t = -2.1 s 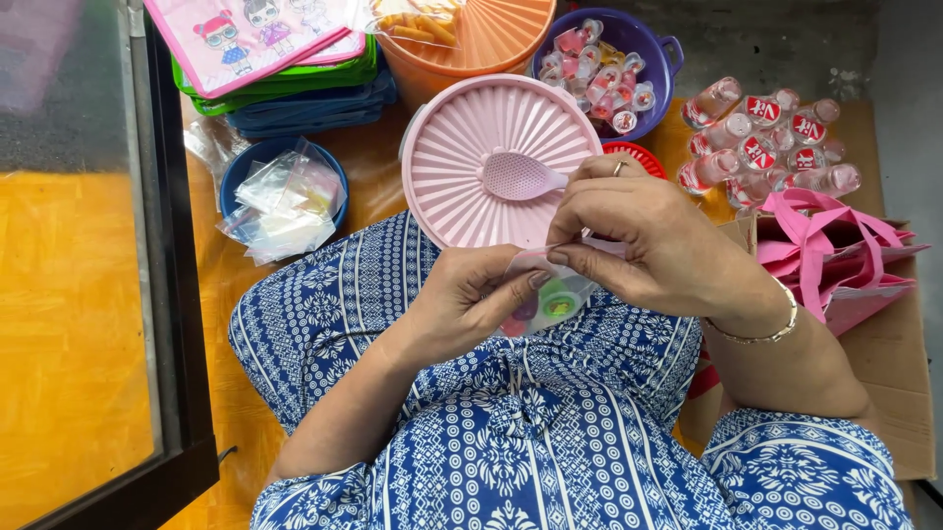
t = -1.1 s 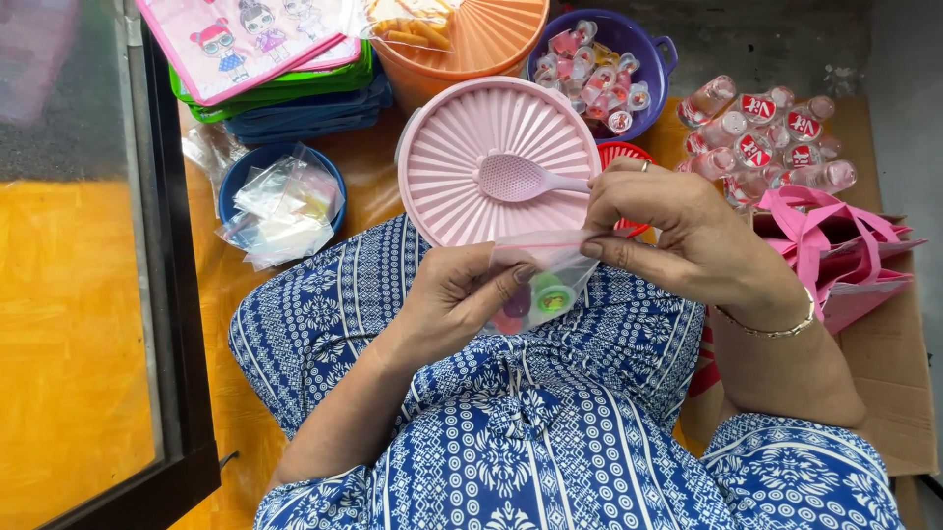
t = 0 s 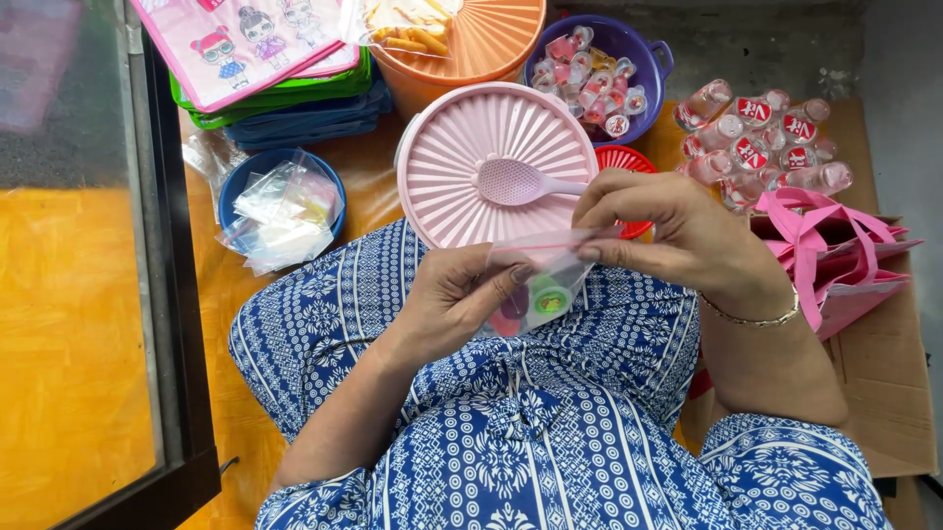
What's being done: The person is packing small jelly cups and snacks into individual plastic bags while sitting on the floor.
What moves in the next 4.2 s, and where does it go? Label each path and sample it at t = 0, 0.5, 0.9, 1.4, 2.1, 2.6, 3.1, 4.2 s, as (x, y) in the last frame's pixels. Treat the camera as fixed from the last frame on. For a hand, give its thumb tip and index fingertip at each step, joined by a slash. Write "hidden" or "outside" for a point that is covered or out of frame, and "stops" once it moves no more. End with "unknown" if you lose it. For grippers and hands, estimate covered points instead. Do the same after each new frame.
clear zip bag of jelly cups: (539, 283) (542, 284) (540, 305) (533, 266) (535, 250) (505, 207) (502, 216) (448, 39)
left hand: (520, 267)/(542, 266) (533, 283)/(553, 277) (536, 286)/(553, 286) (521, 246)/(536, 249) (513, 228)/(528, 230) (456, 206)/(465, 195) (456, 195)/(473, 185) (399, 28)/(403, 31)
right hand: (581, 255)/(574, 248) (591, 309)/(540, 225) (517, 268)/(535, 265) (556, 229)/(559, 229) (583, 189)/(587, 209) (548, 254)/(527, 224) (561, 215)/(536, 212) (482, 31)/(492, 50)

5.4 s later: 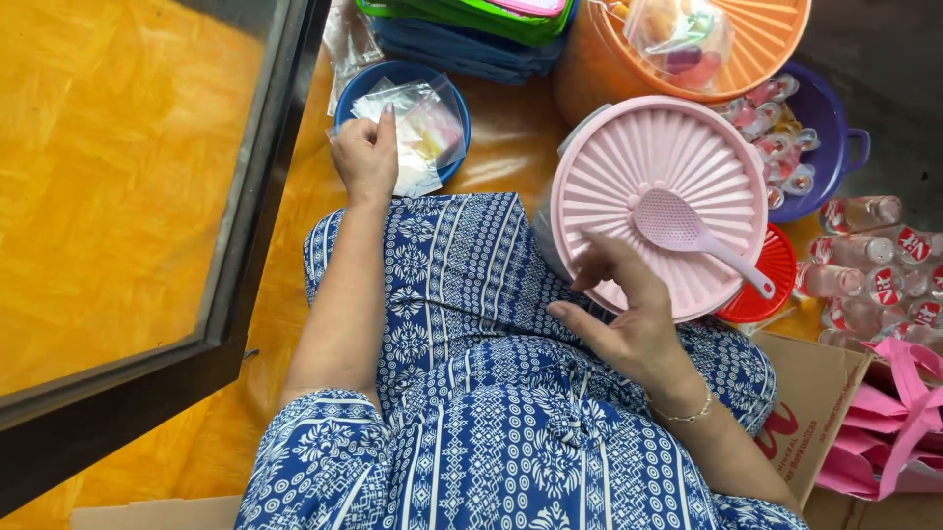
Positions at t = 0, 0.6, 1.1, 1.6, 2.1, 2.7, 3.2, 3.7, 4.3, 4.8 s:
clear zip bag for cookies: hidden hidden hidden (380, 140) (386, 126) (398, 131) (565, 350) (669, 362) (663, 396) (676, 360)
left hand: (389, 110)/(385, 144) (404, 115)/(387, 98) (431, 157)/(403, 124) (438, 156)/(408, 137) (413, 140)/(406, 141) (394, 107)/(399, 133) (591, 353)/(551, 337) (652, 350)/(645, 337) (678, 360)/(676, 370) (680, 359)/(653, 352)
right hand: (548, 302)/(578, 240) (532, 248)/(572, 174) (510, 252)/(516, 209) (521, 261)/(519, 230) (528, 264)/(526, 237) (534, 264)/(530, 239) (644, 314)/(658, 245) (708, 356)/(699, 325) (682, 367)/(683, 364) (699, 355)/(706, 351)

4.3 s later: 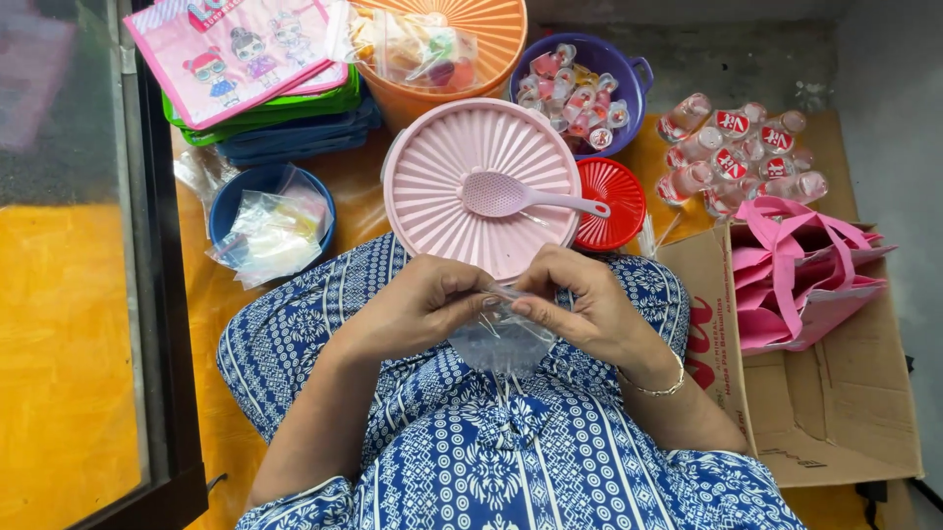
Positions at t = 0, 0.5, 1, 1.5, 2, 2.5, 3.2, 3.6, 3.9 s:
clear zip bag for cookies: (504, 331) (507, 299) (485, 322) (466, 348) (463, 345) (468, 346) (472, 350) (472, 347) (468, 329)
left hand: (497, 297)/(506, 306) (509, 296)/(491, 301) (507, 307)/(482, 309) (514, 323)/(479, 318) (507, 318)/(463, 313) (517, 333)/(475, 322) (517, 348)/(485, 334) (515, 331)/(493, 317) (490, 294)/(487, 291)
right hand: (510, 301)/(516, 299) (526, 286)/(527, 280) (520, 301)/(518, 296) (510, 311)/(505, 306) (534, 294)/(531, 297) (508, 314)/(510, 308) (501, 323)/(517, 327) (507, 320)/(505, 327) (503, 326)/(511, 322)

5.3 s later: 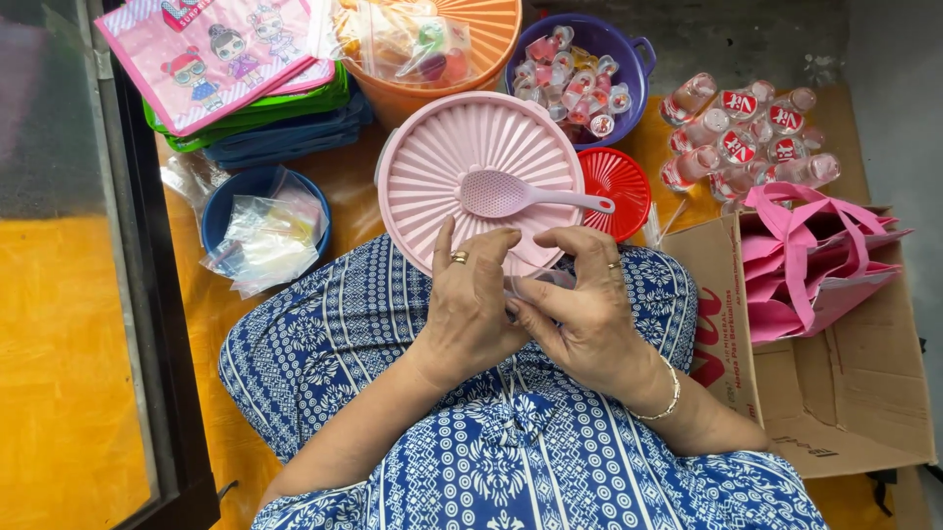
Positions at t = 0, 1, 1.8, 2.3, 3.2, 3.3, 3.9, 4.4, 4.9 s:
clear zip bag for cookies: (533, 287) (453, 263) (456, 272) (389, 275) (424, 280) (427, 279) (442, 267) (455, 237) (457, 240)
small red ribbed lid: (610, 193) (603, 191) (682, 167) (482, 289) (481, 224) stops
pink plastic rice spoon: (533, 196) (533, 196) (533, 196) (533, 196) (530, 163) (534, 166) (681, 154) (658, 184) (639, 185)
left hand: (534, 297)/(518, 235) (480, 268)/(444, 219) (481, 281)/(448, 234) (422, 282)/(385, 233) (456, 289)/(424, 238) (460, 289)/(426, 238) (463, 275)/(427, 221) (480, 250)/(452, 203) (483, 247)/(458, 199)
right hand: (510, 297)/(515, 285) (578, 253)/(618, 182) (631, 218)/(704, 138) (480, 374)/(470, 262) (514, 202)/(530, 175) (537, 197)/(554, 176) (689, 161)/(686, 145) (656, 185)/(660, 175) (641, 188)/(643, 189)

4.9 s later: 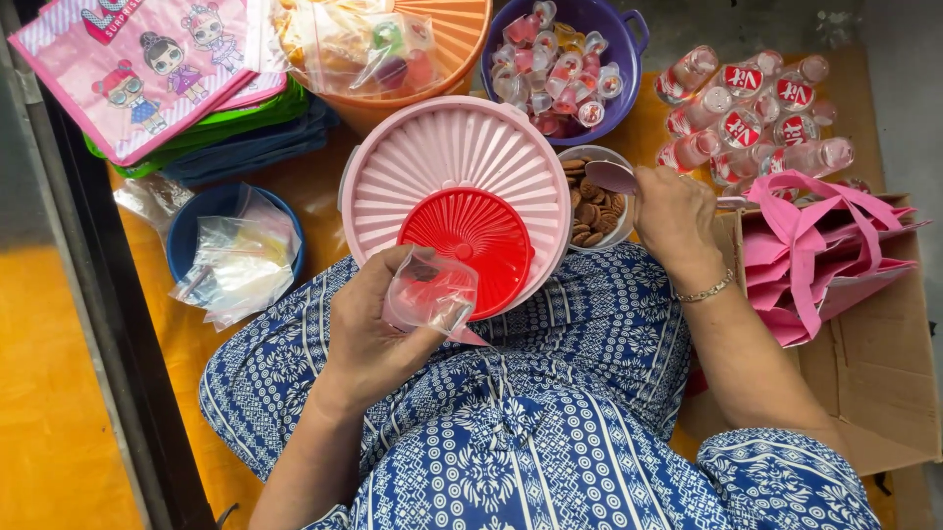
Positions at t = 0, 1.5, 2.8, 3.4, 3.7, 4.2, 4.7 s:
clear zip bag for cookies: (432, 294) (434, 317) (527, 290) (531, 270) (541, 275) (540, 281) (572, 317)
pink plastic rice spoon: (637, 184) (657, 190) (655, 264) (641, 261) (652, 242) (620, 303) (652, 284)
scoop of round brown cookies: hidden hidden (565, 282) (544, 266) (540, 267) (527, 282) (580, 296)
left hand: (461, 300)/(431, 248) (461, 328)/(434, 277) (542, 304)/(507, 250) (563, 291)/(515, 251) (557, 287)/(518, 257) (577, 302)/(541, 246) (555, 313)/(544, 228)
right hand: (639, 187)/(641, 186) (624, 186)/(632, 193) (579, 295)/(644, 265) (546, 293)/(622, 265) (582, 296)/(617, 213) (559, 311)/(556, 258) (576, 266)/(589, 286)

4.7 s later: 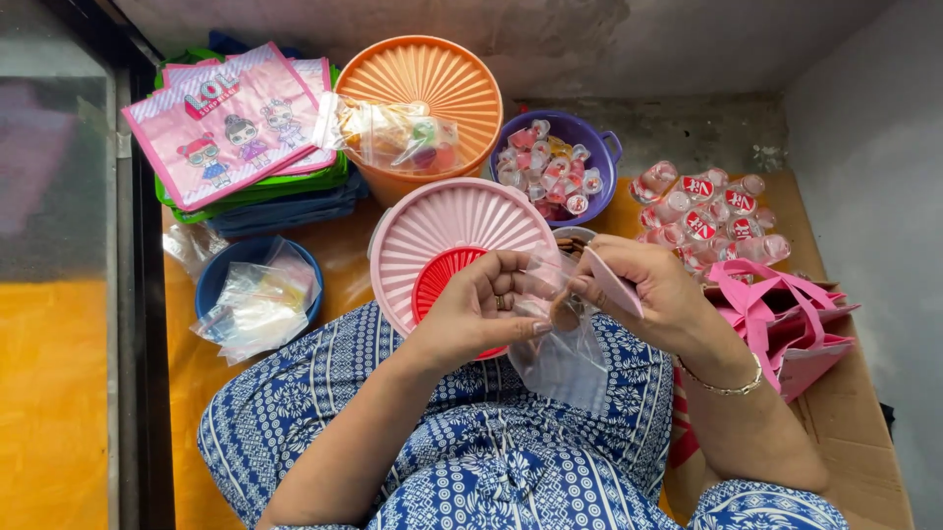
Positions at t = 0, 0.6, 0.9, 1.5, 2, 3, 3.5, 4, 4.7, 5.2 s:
clear zip bag for cookies: (560, 331) (556, 311) (574, 290) (555, 278) (529, 295) (498, 305) (504, 309) (506, 313) (530, 311) (546, 309)
pink plastic rice spoon: (619, 287) (622, 297) (671, 287) (634, 303) (619, 317) (626, 266) (618, 271) (620, 278) (647, 258) (630, 289)
round brown cookie: hidden hidden hidden hidden hidden hidden hidden hidden (597, 255) (557, 296)
left hand: (546, 330)/(538, 265) (538, 326)/(546, 290) (537, 330)/(548, 281) (577, 334)/(512, 207) (529, 304)/(506, 262) (504, 314)/(486, 276) (513, 322)/(495, 284) (519, 321)/(500, 287) (530, 320)/(511, 286) (542, 326)/(527, 287)
right hand: (563, 284)/(573, 302) (575, 292)/(580, 298) (616, 275)/(609, 272) (578, 291)/(581, 298) (568, 335)/(565, 276) (610, 257)/(606, 256) (555, 270)/(593, 255) (561, 274)/(596, 262) (608, 263)/(635, 257) (575, 311)/(618, 271)

